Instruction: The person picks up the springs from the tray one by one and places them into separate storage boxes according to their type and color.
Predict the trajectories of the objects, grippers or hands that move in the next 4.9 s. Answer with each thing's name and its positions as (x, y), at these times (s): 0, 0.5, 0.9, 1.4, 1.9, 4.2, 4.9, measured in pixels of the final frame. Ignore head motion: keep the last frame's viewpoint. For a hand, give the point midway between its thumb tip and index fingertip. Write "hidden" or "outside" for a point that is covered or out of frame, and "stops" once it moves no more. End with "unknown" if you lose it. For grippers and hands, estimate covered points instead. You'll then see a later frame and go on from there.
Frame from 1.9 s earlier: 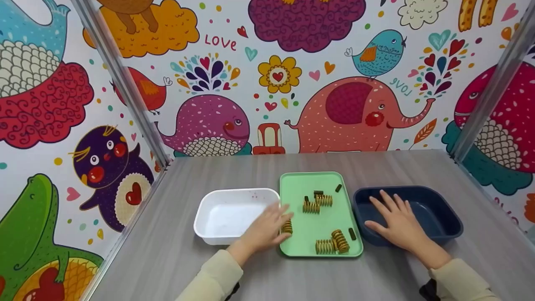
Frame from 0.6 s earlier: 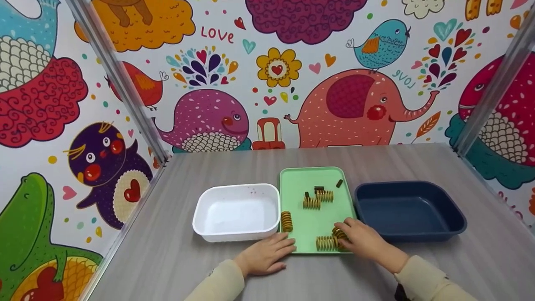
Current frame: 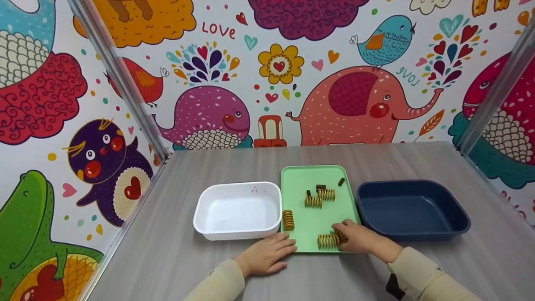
large yellow spring: (340, 235) (340, 234) (342, 233) (345, 222) (363, 203) (373, 206) (376, 200)
right hand: (337, 241) (338, 240) (340, 240) (343, 229) (361, 209) (371, 210) unknown

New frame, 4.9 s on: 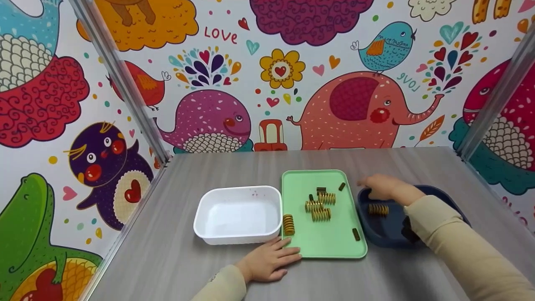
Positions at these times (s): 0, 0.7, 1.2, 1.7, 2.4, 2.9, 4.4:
large yellow spring: (321, 215) (321, 215) (319, 215) (319, 218) (319, 221) (321, 216) (378, 193)

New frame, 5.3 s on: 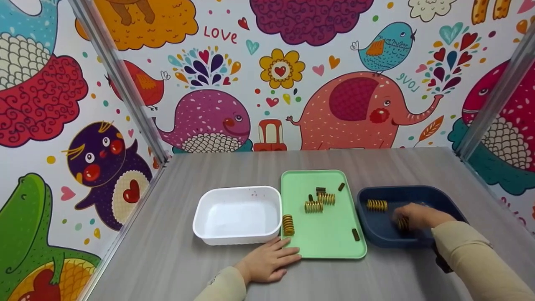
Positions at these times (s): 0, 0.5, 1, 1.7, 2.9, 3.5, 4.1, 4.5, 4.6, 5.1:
large yellow spring: (313, 207) (313, 207) (313, 207) (313, 207) (312, 207) (310, 219) (314, 218) (325, 204) (330, 200) (354, 189)

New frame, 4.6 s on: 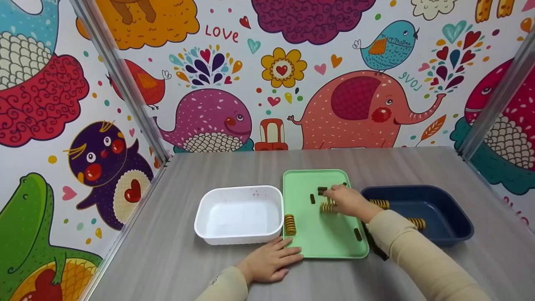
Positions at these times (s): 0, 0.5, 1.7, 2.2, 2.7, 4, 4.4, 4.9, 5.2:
large yellow spring: (332, 200) (356, 188) (375, 214) (376, 216) (376, 218) hidden (381, 221) stops
large yellow spring: (328, 208) (328, 208) (328, 208) (328, 208) (328, 208) (328, 208) (327, 212) (326, 219) (326, 222)
right hand: (329, 207) (354, 196) (377, 222) unknown

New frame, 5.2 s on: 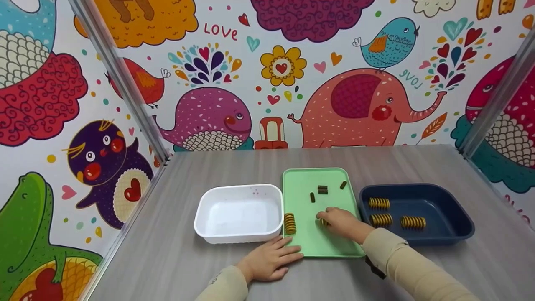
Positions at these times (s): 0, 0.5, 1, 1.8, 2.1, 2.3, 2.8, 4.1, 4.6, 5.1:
large yellow spring: (324, 222) (327, 213) (350, 190) (387, 183) (397, 187) (403, 189) (414, 196) (423, 215) (430, 219) (430, 219)
right hand: (322, 225) (326, 216) (349, 195) (383, 189) (393, 193) (399, 195) (409, 204) (420, 218) (390, 204) (350, 214)

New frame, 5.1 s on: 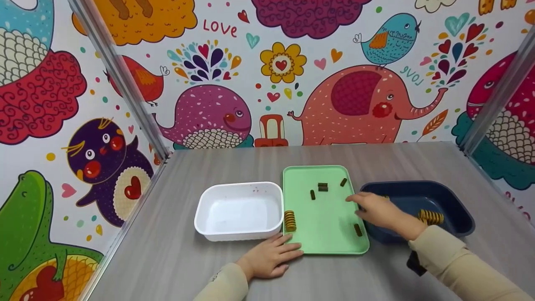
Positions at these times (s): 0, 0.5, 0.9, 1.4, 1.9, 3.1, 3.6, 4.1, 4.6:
large yellow spring: (290, 221) (290, 221) (290, 221) (290, 221) (290, 222) (319, 202) (356, 189) (378, 192) (393, 202)
right hand: (351, 211) (313, 224) (298, 227) (290, 223) (289, 224) (317, 203) (352, 189) (374, 193) (385, 208)

